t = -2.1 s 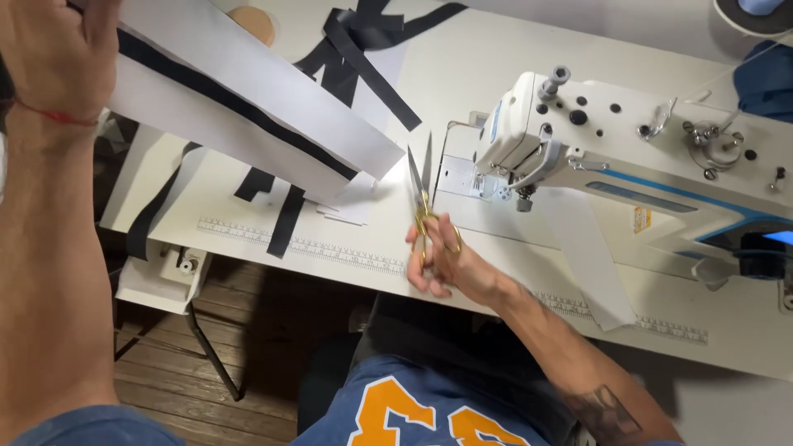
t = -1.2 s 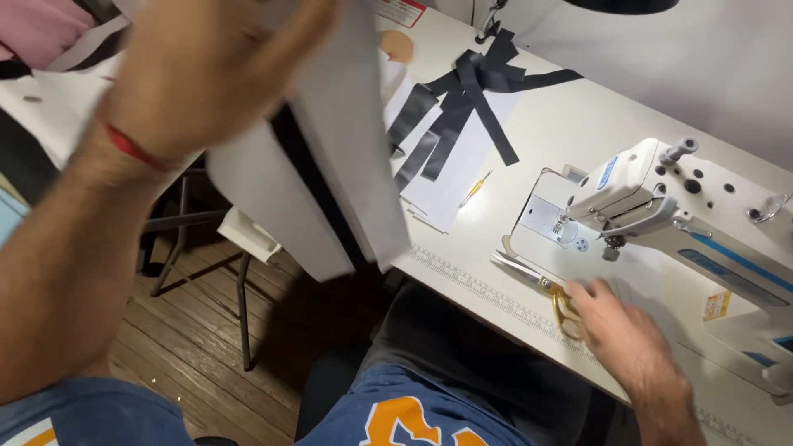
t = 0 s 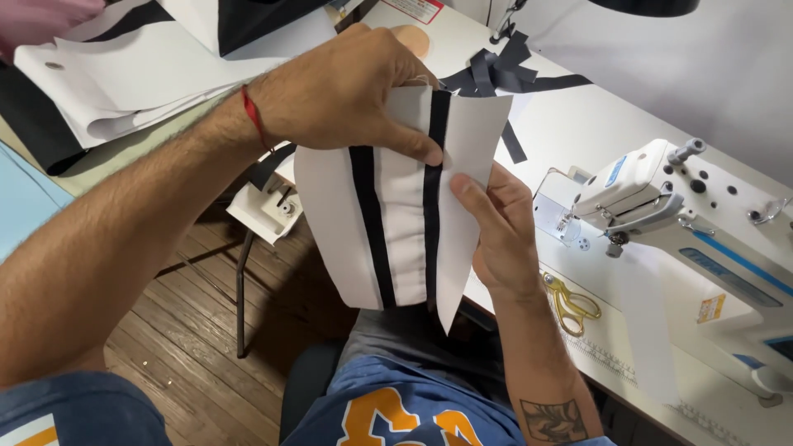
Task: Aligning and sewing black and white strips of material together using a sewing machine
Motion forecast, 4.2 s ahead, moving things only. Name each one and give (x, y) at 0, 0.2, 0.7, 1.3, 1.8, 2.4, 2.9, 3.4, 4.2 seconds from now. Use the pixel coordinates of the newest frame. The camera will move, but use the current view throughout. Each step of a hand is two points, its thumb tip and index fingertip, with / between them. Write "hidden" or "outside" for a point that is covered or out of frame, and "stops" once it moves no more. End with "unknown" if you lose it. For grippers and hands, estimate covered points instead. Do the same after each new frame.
white fabric panel with two black stripes: (403, 204) (404, 207) (417, 230) (441, 244) (450, 246) (483, 225) (473, 226) (405, 282) (380, 262)
left hand: (442, 162)/(420, 143) (458, 165)/(376, 120) (481, 145)/(404, 141) (479, 222)/(480, 160) (499, 221)/(507, 153) (520, 260)/(542, 136) (483, 248)/(520, 152) (394, 316)/(435, 261) (366, 293)/(403, 244)
right hand: (460, 179)/(446, 157) (454, 183)/(464, 157) (462, 201)/(461, 187) (528, 194)/(520, 201) (553, 200)/(541, 194) (566, 191)/(549, 173) (567, 199)/(549, 197) (606, 256)/(627, 252) (620, 259)/(578, 271)

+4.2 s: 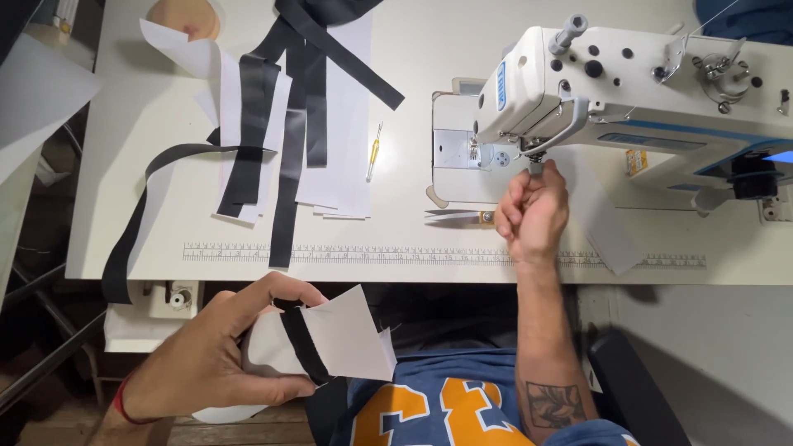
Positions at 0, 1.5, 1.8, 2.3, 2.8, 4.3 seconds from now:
gold-handled scissors: (478, 218) (478, 218) (478, 218) (478, 218) (478, 218) (613, 235)
white fabric panel with two black stripes: (310, 344) (305, 351) (309, 349) (310, 337) (307, 339) (404, 375)
left hand: (316, 389)/(323, 306) (314, 403)/(324, 318) (316, 396)/(322, 314) (320, 390)/(327, 313) (316, 385)/(324, 309) (406, 413)/(429, 343)
right hand: (547, 164)/(514, 195) (549, 159)/(523, 190) (548, 161)/(530, 192) (525, 160)/(517, 185) (526, 159)/(518, 196) (615, 241)/(620, 236)

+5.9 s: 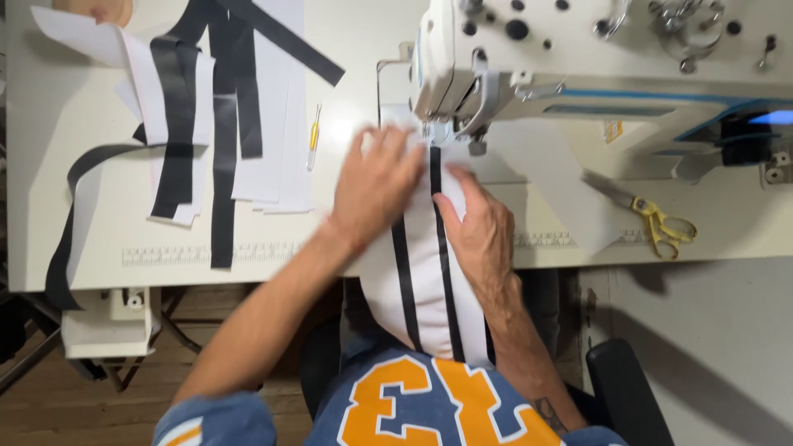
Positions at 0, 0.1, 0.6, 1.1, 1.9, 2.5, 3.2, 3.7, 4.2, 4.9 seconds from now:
white fabric panel with two black stripes: (424, 248) (427, 256) (415, 252) (413, 247) (406, 241) (405, 243) (404, 235) (406, 238) (403, 241) (403, 244)
left hand: (431, 175)/(425, 153) (441, 196)/(439, 173) (438, 246)/(441, 164) (435, 243)/(435, 158) (430, 229)/(430, 143) (430, 228)/(431, 145) (437, 286)/(438, 202) (439, 271)/(439, 200) (428, 285)/(440, 222) (442, 253)/(441, 177)
right hand: (438, 196)/(452, 164) (441, 192)/(446, 166) (429, 200)/(444, 153) (427, 198)/(440, 151) (423, 184)/(431, 138) (423, 185)/(434, 137) (441, 344)/(440, 329) (443, 318)/(441, 300) (430, 305)/(440, 317) (435, 318)/(440, 313)

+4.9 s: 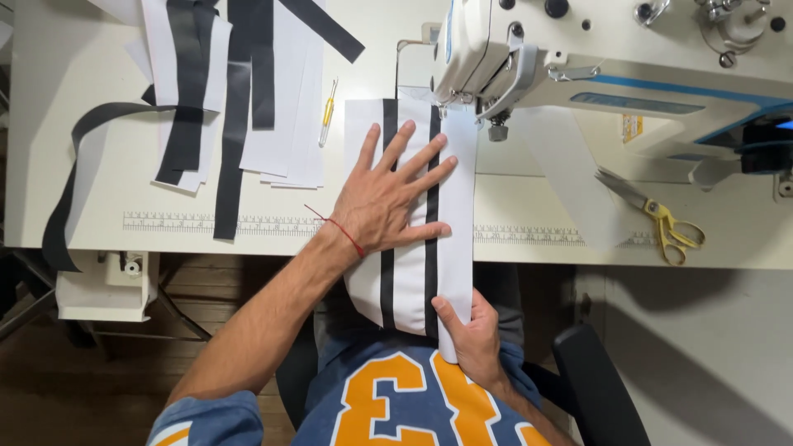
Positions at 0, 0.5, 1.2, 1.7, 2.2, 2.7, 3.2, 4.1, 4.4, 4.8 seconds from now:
white fabric panel with two black stripes: (410, 221) (411, 219) (414, 214) (414, 212) (416, 205) (415, 199) (416, 191) (414, 176) (415, 163) (412, 167)
left hand: (451, 231)/(456, 154) (453, 237)/(460, 155) (454, 233)/(460, 154) (454, 233)/(459, 154) (451, 217)/(463, 146) (446, 221)/(463, 150) (445, 207)/(460, 138) (455, 159)/(441, 75) (454, 146)/(452, 52) (453, 147)/(455, 80)
right hand: (436, 298)/(440, 293) (440, 304)/(447, 283) (631, 199)/(676, 168) (613, 207)/(673, 168) (430, 272)/(439, 211) (432, 271)/(443, 210) (429, 259)/(443, 196) (430, 248)/(444, 188) (429, 237)/(443, 177) (428, 230)/(443, 170)

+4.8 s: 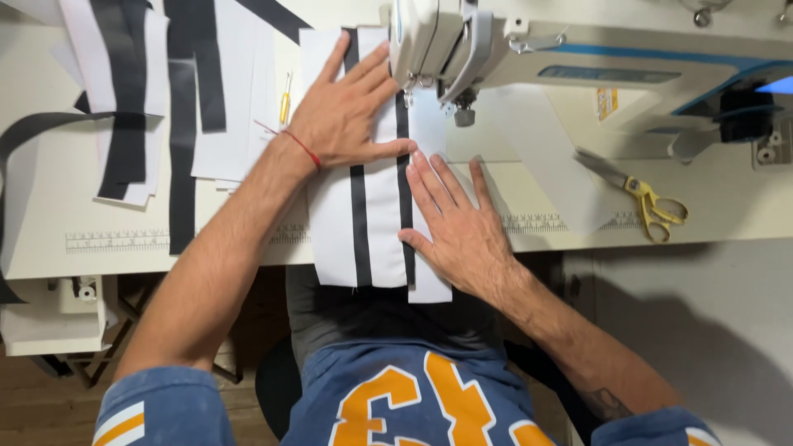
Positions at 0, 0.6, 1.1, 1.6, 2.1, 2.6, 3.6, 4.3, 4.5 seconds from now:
white fabric panel with two black stripes: (378, 161) (380, 145) (381, 125) (379, 120) (381, 116) (380, 108) (380, 117) (378, 122) (377, 124)
left hand: (419, 137)/(417, 65) (416, 137)/(412, 47) (416, 122)/(409, 47) (410, 174)/(397, 78) (416, 149)/(407, 55) (413, 140)/(401, 70) (407, 159)/(402, 71) (416, 172)/(404, 72) (416, 179)/(407, 72)
right hand: (401, 228)/(412, 162) (400, 217)/(413, 153) (398, 211)/(407, 148) (400, 263)/(405, 198) (398, 263)/(406, 194) (410, 197)/(445, 130) (416, 226)/(440, 162) (420, 205)/(422, 159) (422, 199)/(419, 155)

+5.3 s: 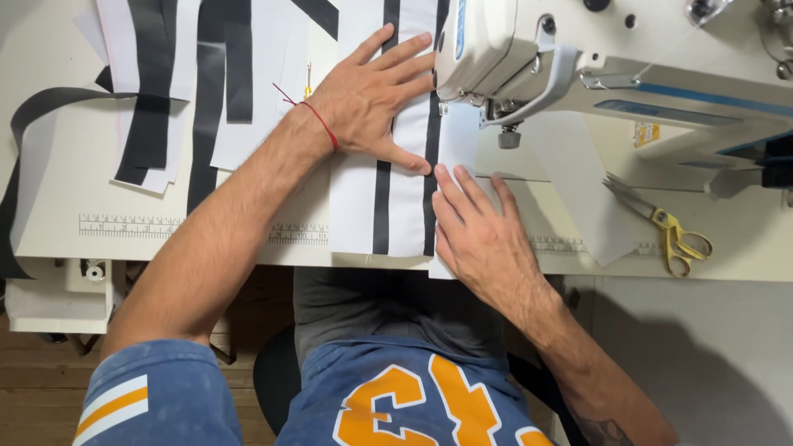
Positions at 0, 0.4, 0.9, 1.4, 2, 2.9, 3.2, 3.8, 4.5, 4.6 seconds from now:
white fabric panel with two black stripes: (408, 124) (406, 127) (407, 109) (411, 97) (412, 103) (411, 116) (411, 107) (409, 108) (410, 100) (408, 96)
left hand: (427, 174)/(433, 83) (424, 175)/(428, 77) (425, 154)/(420, 68) (426, 138)/(444, 39) (446, 163)/(451, 77) (401, 227)/(422, 223) (411, 215)/(425, 214) (425, 261)/(443, 228) (426, 181)/(434, 85) (424, 188)/(434, 79)
right hand: (444, 228)/(438, 196) (441, 228)/(436, 190) (441, 215)/(440, 172) (440, 205)/(441, 159) (425, 233)/(443, 156) (441, 229)/(438, 213) (440, 245)/(440, 230) (447, 195)/(438, 168) (430, 234)/(434, 195) (431, 232)/(435, 193)

